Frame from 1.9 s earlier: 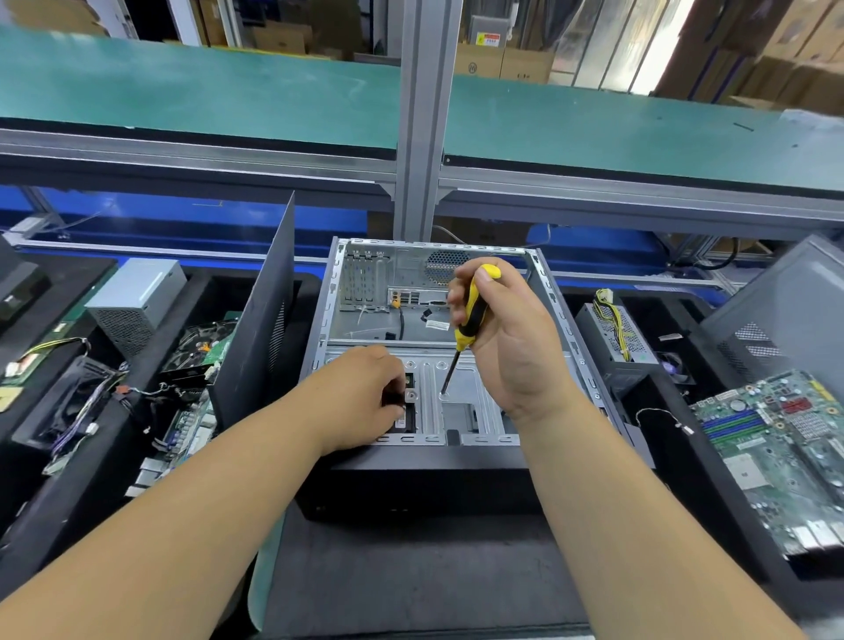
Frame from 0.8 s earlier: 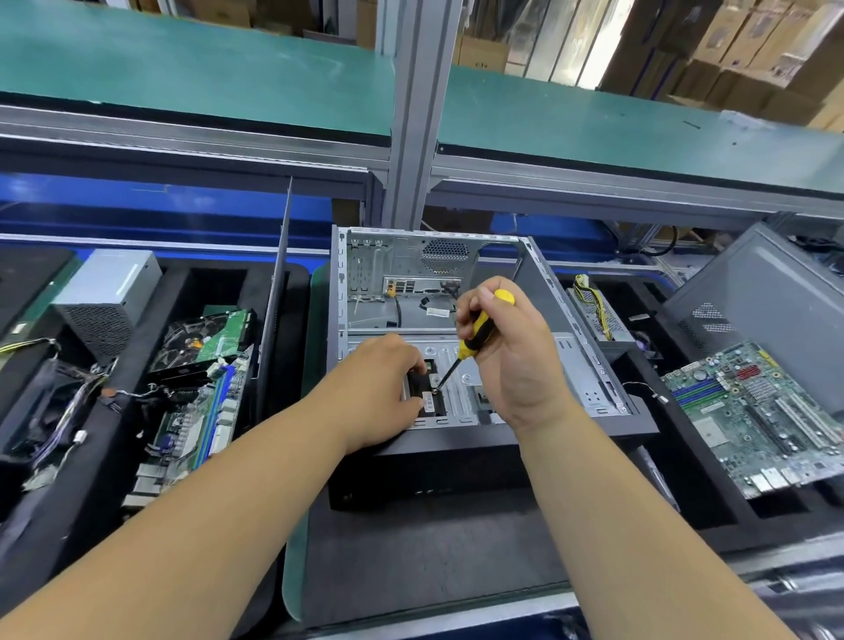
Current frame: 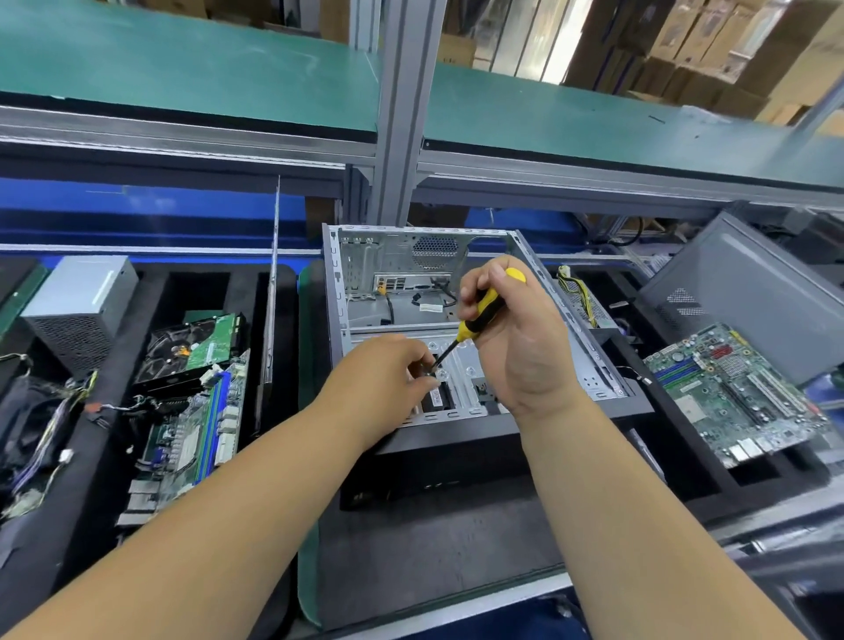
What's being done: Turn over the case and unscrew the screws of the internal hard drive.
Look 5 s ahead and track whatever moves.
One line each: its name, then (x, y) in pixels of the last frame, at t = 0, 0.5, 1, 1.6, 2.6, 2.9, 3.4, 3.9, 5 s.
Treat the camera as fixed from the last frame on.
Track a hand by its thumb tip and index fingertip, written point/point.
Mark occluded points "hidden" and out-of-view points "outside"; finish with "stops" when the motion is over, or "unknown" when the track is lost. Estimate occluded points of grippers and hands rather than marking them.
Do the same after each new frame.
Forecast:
yellow and black screwdriver: (473, 323) (633, 313) (795, 320) (764, 296) (423, 270) (392, 285) (379, 287) (365, 273) (368, 292)
left hand: (438, 376)/(434, 370) (501, 354)/(516, 357) (725, 381)/(731, 381) (736, 371)/(740, 363) (372, 353)/(357, 320) (367, 352)/(361, 324) (367, 356)/(362, 324) (368, 333)/(361, 318) (358, 296)/(365, 285)
right hand: (485, 272)/(482, 287) (698, 257)/(659, 270) (836, 310)/(812, 319) (799, 282)/(772, 290) (440, 228)/(432, 257) (394, 249)/(399, 276) (366, 258)/(387, 277) (358, 259)/(352, 233) (328, 211)/(354, 250)

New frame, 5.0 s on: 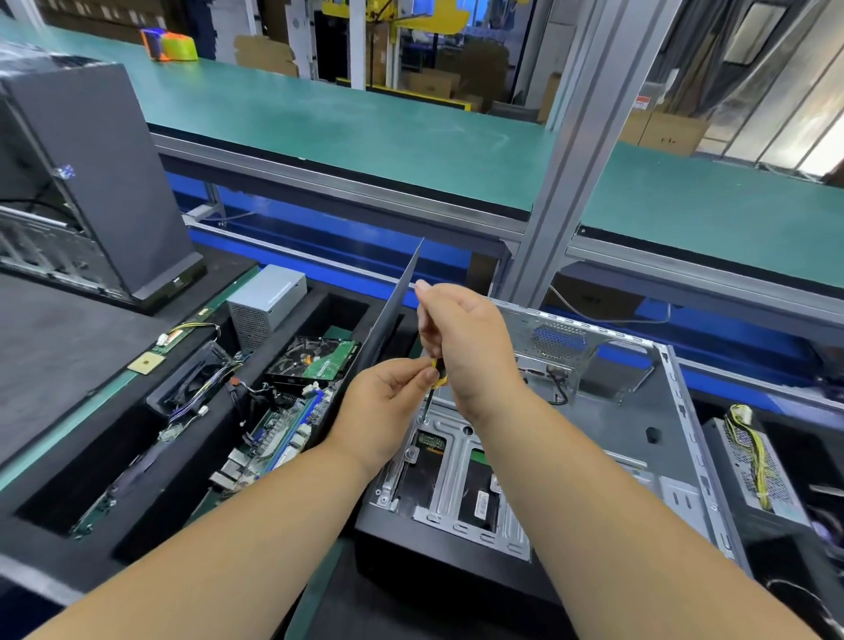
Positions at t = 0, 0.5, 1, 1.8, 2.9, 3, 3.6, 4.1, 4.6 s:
yellow and black screwdriver: (438, 371) (437, 366) (446, 355) (429, 356) (435, 356) (439, 357) stops
left hand: (433, 370)/(446, 361) (445, 371)/(443, 365) (448, 369)/(441, 376) (446, 372)/(442, 367) (437, 372)/(452, 359) (443, 373)/(452, 358) (430, 368)/(450, 349) (450, 373)/(448, 360) (459, 381)/(440, 367)
right hand: (418, 288)/(426, 331) (403, 292)/(442, 337) (427, 314)/(451, 329) (420, 330)/(418, 302) (437, 328)/(425, 310) (429, 326)/(439, 309) (442, 322)/(428, 311) (431, 337)/(427, 301) (434, 327)/(440, 322)

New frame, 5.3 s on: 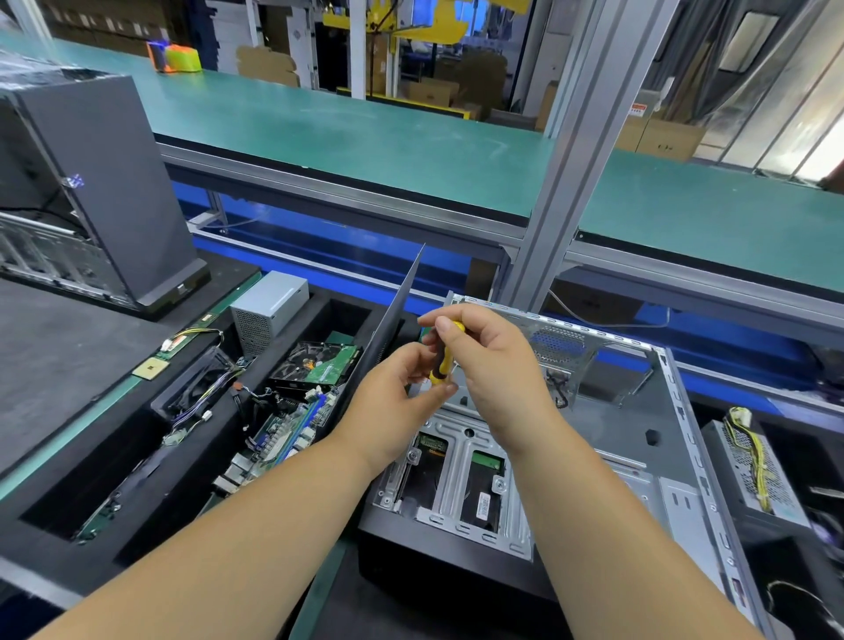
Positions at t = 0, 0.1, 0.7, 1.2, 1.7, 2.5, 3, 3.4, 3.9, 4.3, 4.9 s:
left hand: (458, 385)/(450, 364) (454, 409)/(444, 381) (434, 414)/(426, 410) (431, 416)/(423, 418) (431, 415)/(424, 416) (433, 414)/(426, 410) (434, 414)/(426, 411) (433, 416)/(425, 412) (432, 415)/(424, 410) (431, 418)/(423, 416) (434, 423)/(427, 417)
right hand: (443, 323)/(422, 320) (445, 321)/(422, 317) (460, 313)/(437, 320) (431, 309)/(433, 327) (450, 294)/(420, 328) (454, 299)/(431, 322) (461, 300)/(454, 325) (456, 301)/(441, 321) (457, 297)/(443, 323) (481, 285)/(430, 339) (484, 293)/(445, 333)

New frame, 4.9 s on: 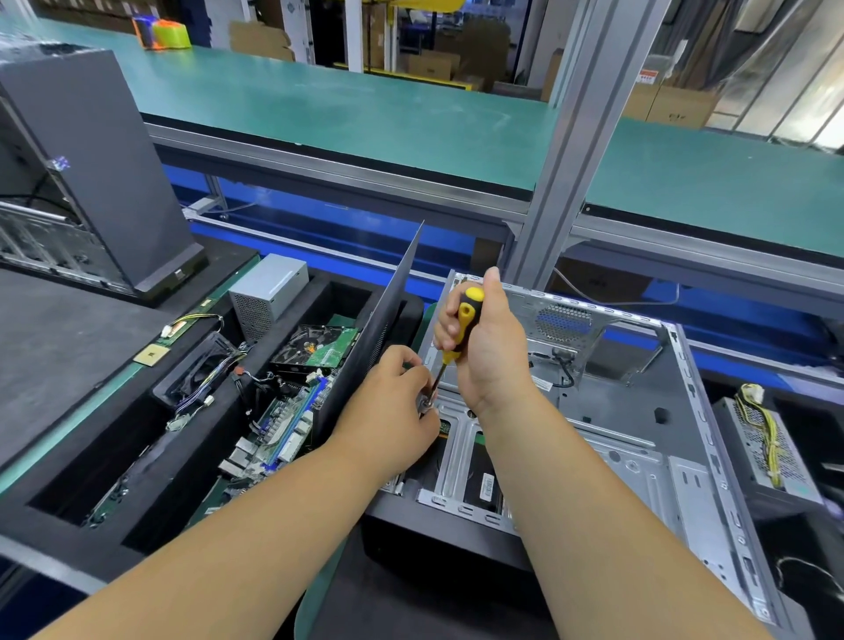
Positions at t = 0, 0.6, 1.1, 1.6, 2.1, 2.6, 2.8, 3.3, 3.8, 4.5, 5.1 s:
yellow and black screwdriver: (452, 346) (454, 348) (458, 348) (489, 338) (624, 382) outside outside outside outside (613, 430) (494, 452)
left hand: (436, 405)/(427, 398) (432, 401)/(427, 393) (427, 396)/(433, 380) (440, 378)/(438, 371) (511, 379)/(525, 379) (713, 516)/(729, 532) outside outside outside (511, 466)/(516, 426) (440, 501)/(426, 439)
right hand: (484, 269)/(444, 312) (518, 269)/(443, 311) (476, 277)/(448, 308) (497, 268)/(498, 287) (690, 343)/(667, 370) outside outside outside outside (637, 451)/(651, 452) (502, 427)/(509, 441)

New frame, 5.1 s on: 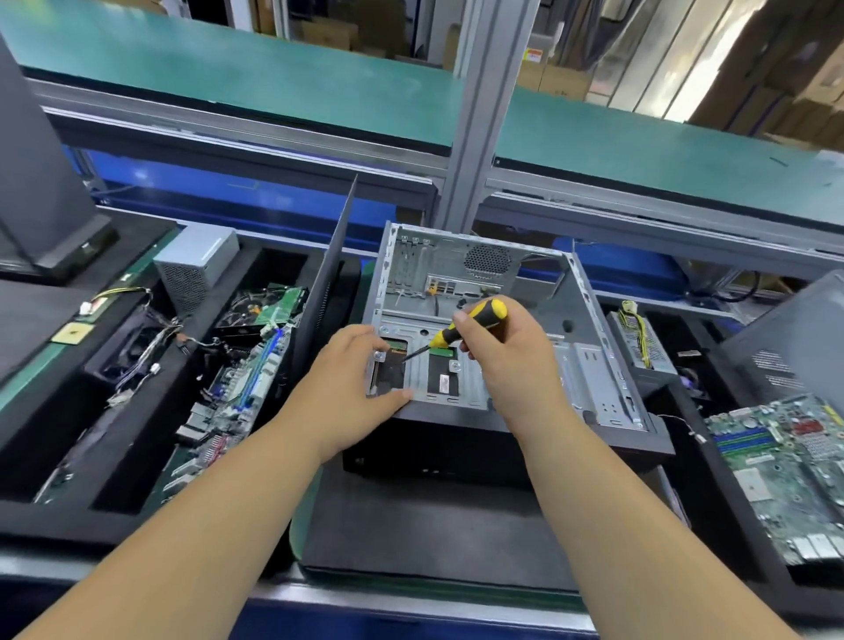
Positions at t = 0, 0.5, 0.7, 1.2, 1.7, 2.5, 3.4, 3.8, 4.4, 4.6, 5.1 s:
yellow and black screwdriver: (452, 333) (428, 320) (420, 317) (398, 301) (404, 274) (393, 281) (395, 293) (391, 294) (390, 289) (393, 290) (384, 288)
left hand: (410, 393)/(391, 350) (392, 370)/(378, 332) (394, 369)/(383, 332) (393, 352)/(394, 325) (397, 300)/(412, 286) (402, 302)/(404, 289) (392, 357)/(380, 337) stops
right hand: (457, 309)/(462, 325) (431, 299)/(435, 311) (425, 295)/(433, 310) (395, 288)/(401, 273) (394, 279)/(400, 265) (390, 287)/(388, 270) (351, 224)/(352, 247) (365, 228)/(383, 246) (376, 216)/(386, 250) (372, 230)/(396, 251) (376, 229)/(358, 255)

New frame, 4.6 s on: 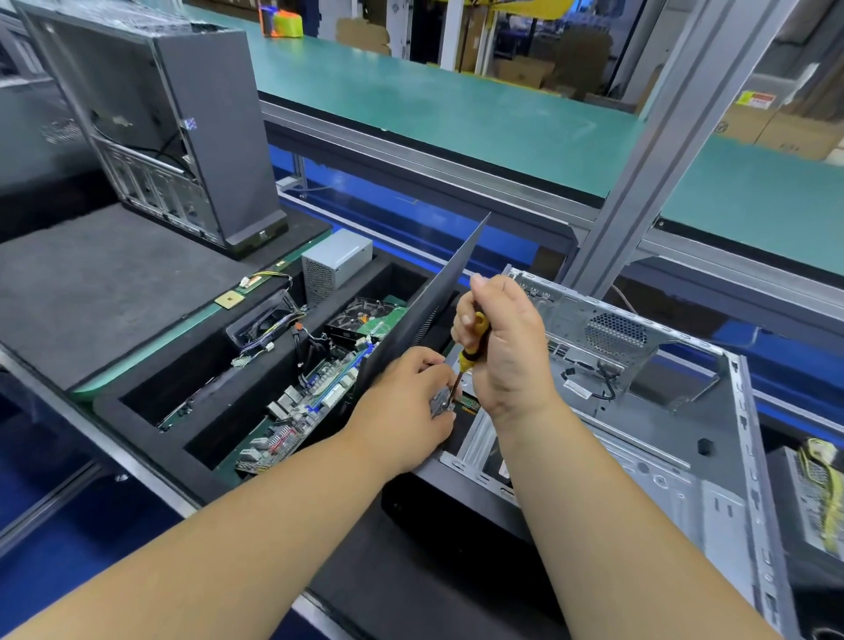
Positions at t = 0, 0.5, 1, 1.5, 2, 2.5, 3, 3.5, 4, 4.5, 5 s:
left hand: (454, 411)/(452, 384) (453, 412)/(450, 389) (451, 412)/(453, 399) (452, 414)/(449, 395) (455, 413)/(456, 369) stops
right hand: (468, 280)/(485, 309) (471, 281)/(441, 305) (457, 281)/(446, 324) (478, 267)/(464, 304) (492, 266)/(452, 308) (469, 284)/(454, 307) (505, 268)/(459, 302) (494, 279)/(459, 303) (475, 284)/(456, 306) (475, 286)/(459, 305) (502, 262)/(459, 305)

